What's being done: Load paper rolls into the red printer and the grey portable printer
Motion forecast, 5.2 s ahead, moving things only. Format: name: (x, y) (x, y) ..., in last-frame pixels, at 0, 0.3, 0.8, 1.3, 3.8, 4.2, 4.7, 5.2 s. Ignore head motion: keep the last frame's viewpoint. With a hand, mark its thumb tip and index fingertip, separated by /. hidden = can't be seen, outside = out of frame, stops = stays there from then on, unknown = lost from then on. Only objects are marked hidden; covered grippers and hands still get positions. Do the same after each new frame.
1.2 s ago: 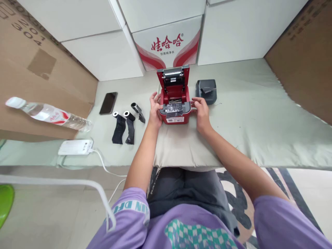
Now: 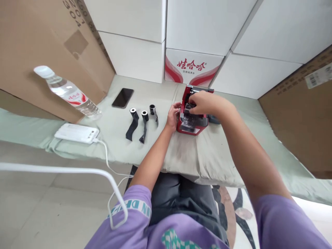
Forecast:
wide black paper roll with white core: (190, 114) (147, 106) (113, 113) (99, 116) (123, 127) stops
black paper roll with white core: (133, 122) (133, 122) (133, 122) (133, 122) (189, 109) (192, 111) (202, 105) (193, 104)
left hand: (178, 108)/(179, 103) (176, 106)/(178, 104) (176, 106)/(179, 104) (175, 104)/(179, 102) (174, 103)/(182, 109) (180, 107)/(181, 112) (189, 111)/(189, 109) (185, 109)/(181, 112)
right hand: (192, 109)/(191, 110) (150, 94)/(152, 97) (108, 110)/(107, 106) (100, 107)/(101, 105) (195, 99)/(195, 96) (197, 102)/(198, 98) (202, 97)/(200, 98) (195, 101)/(201, 108)

